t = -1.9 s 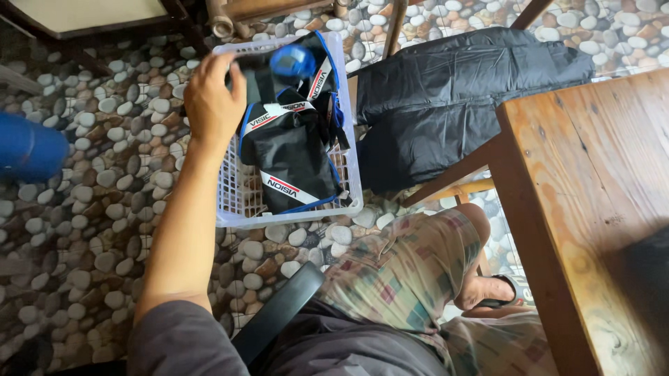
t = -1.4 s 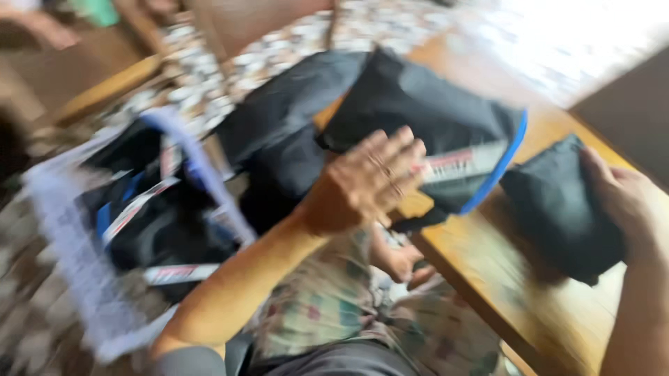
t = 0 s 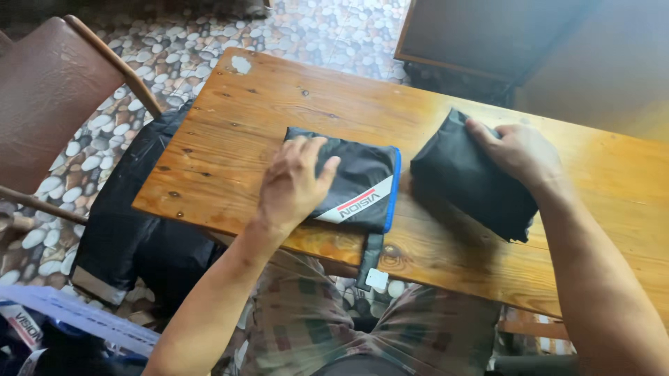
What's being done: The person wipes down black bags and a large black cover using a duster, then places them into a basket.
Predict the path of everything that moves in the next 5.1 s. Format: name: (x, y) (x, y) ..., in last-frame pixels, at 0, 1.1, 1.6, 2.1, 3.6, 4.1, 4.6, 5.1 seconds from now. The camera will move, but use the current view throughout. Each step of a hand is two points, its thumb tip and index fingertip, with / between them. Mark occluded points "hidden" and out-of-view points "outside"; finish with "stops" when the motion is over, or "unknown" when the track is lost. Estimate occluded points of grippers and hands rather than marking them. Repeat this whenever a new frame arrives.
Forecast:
black VISION pouch with blue zipper: (343, 181) (363, 120) (397, 78) (405, 57) (376, 65) (443, 39) (491, 62) (513, 77)
folded black cover: (474, 178) (494, 189) (491, 171) (485, 166) (466, 190) (458, 187) (443, 181) (446, 191)
left hand: (338, 161)/(324, 145) (429, 100)/(431, 88) (446, 99)/(449, 89) (437, 101)/(444, 84) (452, 143)/(465, 120) (433, 129)/(386, 75) (448, 153)/(422, 129) (455, 164)/(432, 134)
right hand: (466, 119)/(489, 158) (507, 177)/(510, 146) (492, 164)/(517, 123) (490, 159)/(518, 117) (450, 162)/(473, 99) (478, 149)/(508, 113) (477, 162)/(507, 138) (493, 182)/(506, 162)

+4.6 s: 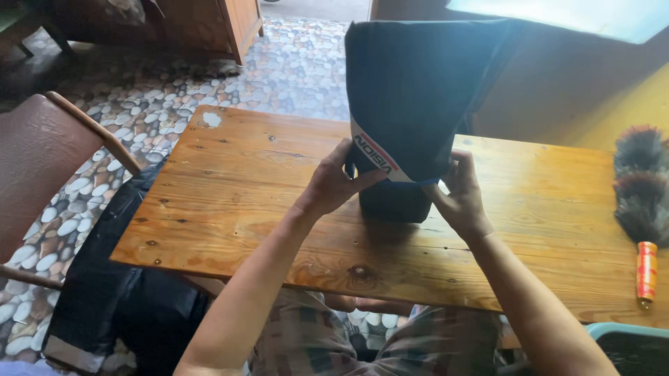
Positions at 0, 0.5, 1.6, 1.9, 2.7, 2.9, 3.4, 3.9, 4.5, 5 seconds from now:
black VISION pouch with blue zipper: (413, 99) (431, 109) (413, 179) (411, 176) (407, 151) (385, 134) (380, 157) (407, 187) (415, 171) (409, 166)
left hand: (390, 176)/(367, 158) (397, 185)/(377, 162) (381, 223)/(372, 172) (393, 215)/(378, 176) (397, 184)/(380, 163) (392, 166)/(378, 154) (380, 178)/(400, 192) (401, 186)/(392, 150) (393, 156)/(393, 144) (386, 155)/(386, 146)
right hand: (421, 181)/(440, 158) (435, 197)/(442, 179) (419, 230)/(425, 185) (411, 215)/(419, 187) (414, 181)/(425, 154) (415, 175)/(431, 139) (411, 167)/(424, 149) (424, 186)/(411, 159) (435, 187)/(435, 139) (435, 169)/(431, 153)

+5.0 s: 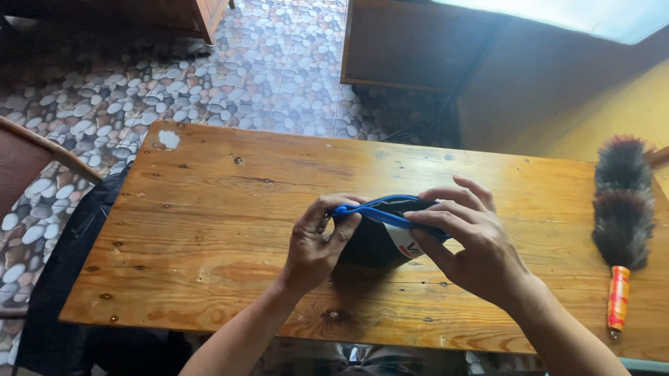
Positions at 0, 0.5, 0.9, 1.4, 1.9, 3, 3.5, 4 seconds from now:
left hand: (358, 216)/(358, 205) (347, 225)/(342, 197) (349, 225)/(349, 212) (383, 228)/(382, 205) (382, 226)/(382, 208) (383, 219)/(379, 214) (381, 221)/(385, 205) (372, 228)/(370, 188)
right hand: (412, 232)/(406, 217) (403, 230)/(397, 221) (400, 228)/(393, 214) (406, 226)/(398, 202) (424, 227)/(423, 218) (414, 215)/(418, 206) (411, 218)/(409, 207) (398, 225)/(397, 208)

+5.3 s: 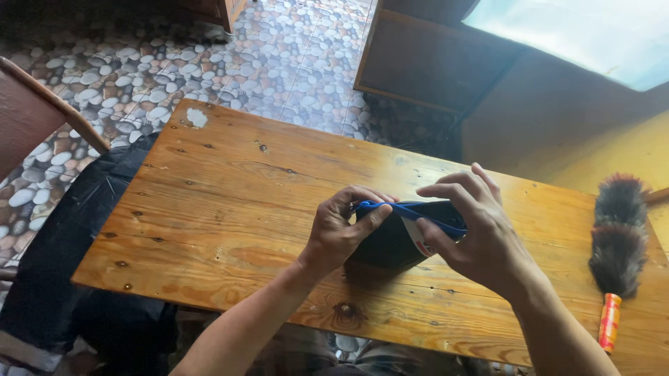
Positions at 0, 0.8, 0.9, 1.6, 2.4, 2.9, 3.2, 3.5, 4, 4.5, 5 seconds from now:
black VISION pouch with blue zipper: (397, 234) (397, 233) (397, 233) (399, 233) (385, 222) (403, 221) (414, 222) (421, 223) (420, 229) (415, 232) (411, 230)
left hand: (390, 211)/(384, 204) (369, 204)/(372, 215) (375, 207)/(373, 217) (377, 210)/(375, 209) (356, 187)/(358, 186) (399, 213)/(396, 188) (419, 225)/(421, 203) (422, 227)/(422, 205) (421, 223)/(411, 218) (420, 216)/(428, 195) (412, 218)/(427, 199)
right hand: (415, 225)/(418, 196) (356, 202)/(370, 205) (360, 201)/(372, 203) (375, 200)/(377, 185) (424, 197)/(418, 181) (430, 225)/(443, 189) (429, 224)/(440, 205) (432, 226)/(437, 215) (434, 223)/(442, 194) (428, 218)/(432, 204) (421, 219)/(424, 205)

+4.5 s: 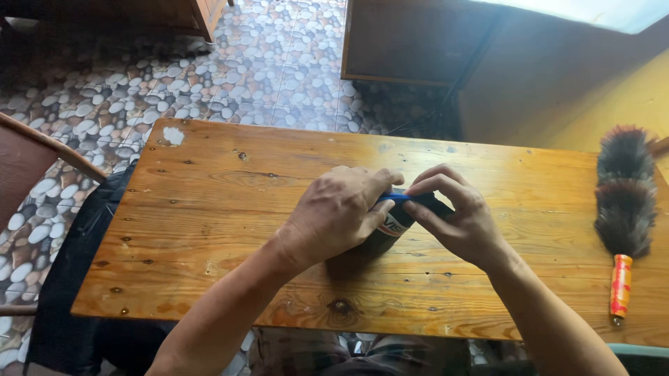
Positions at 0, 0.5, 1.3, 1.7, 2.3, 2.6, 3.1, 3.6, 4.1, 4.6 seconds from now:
black VISION pouch with blue zipper: (389, 222) (384, 222) (372, 222) (377, 222) (382, 223) (386, 222) (384, 224) (382, 226) (383, 226) (404, 190)
left hand: (390, 206)/(396, 183) (380, 210)/(394, 188) (352, 193)/(359, 199) (359, 189)/(368, 195) (388, 192)/(396, 188) (394, 192)/(403, 183) (392, 194)/(402, 183) (399, 191)/(411, 181) (416, 193)/(415, 170) (383, 196)/(362, 171)
right hand: (402, 207)/(405, 190) (395, 208)/(397, 193) (397, 208)/(399, 194) (398, 207)/(400, 193) (397, 206)/(401, 182) (399, 206)/(426, 179) (400, 204)/(417, 196) (401, 209)/(431, 175) (401, 201)/(410, 184) (447, 165)/(455, 161)

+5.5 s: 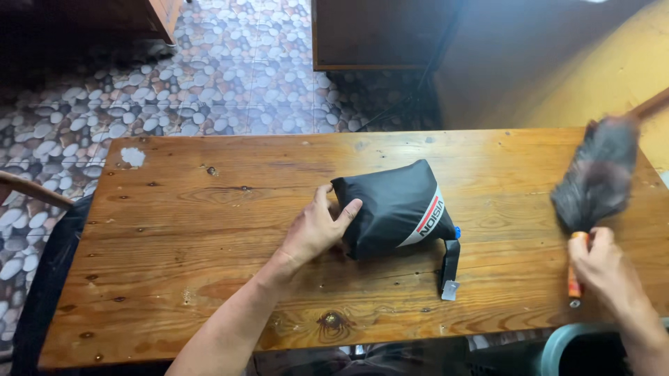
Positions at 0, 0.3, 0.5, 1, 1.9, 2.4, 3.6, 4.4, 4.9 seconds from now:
black VISION pouch with blue zipper: (393, 209) (397, 205) (390, 209) (396, 209) (418, 216) (413, 228) (358, 189) (360, 182) (358, 187)
feather duster with orange handle: (593, 193) (404, 231) (471, 209) (472, 155) (407, 246) (494, 220) (432, 211) (460, 201) (406, 235)
left hand: (359, 203)/(331, 187) (345, 195)/(337, 194) (354, 199)/(332, 188) (367, 208)/(340, 188) (361, 233)/(369, 200) (363, 222)/(380, 214) (326, 175)/(327, 164) (305, 167)/(336, 162) (316, 167)/(339, 163)
right hand: (576, 239)/(586, 242) (484, 311)/(474, 268) (498, 307)/(493, 264) (473, 216)/(473, 211) (486, 328)/(478, 290) (534, 320)/(525, 286) (469, 305)/(469, 274) (487, 298)/(479, 298) (465, 327)/(458, 306)

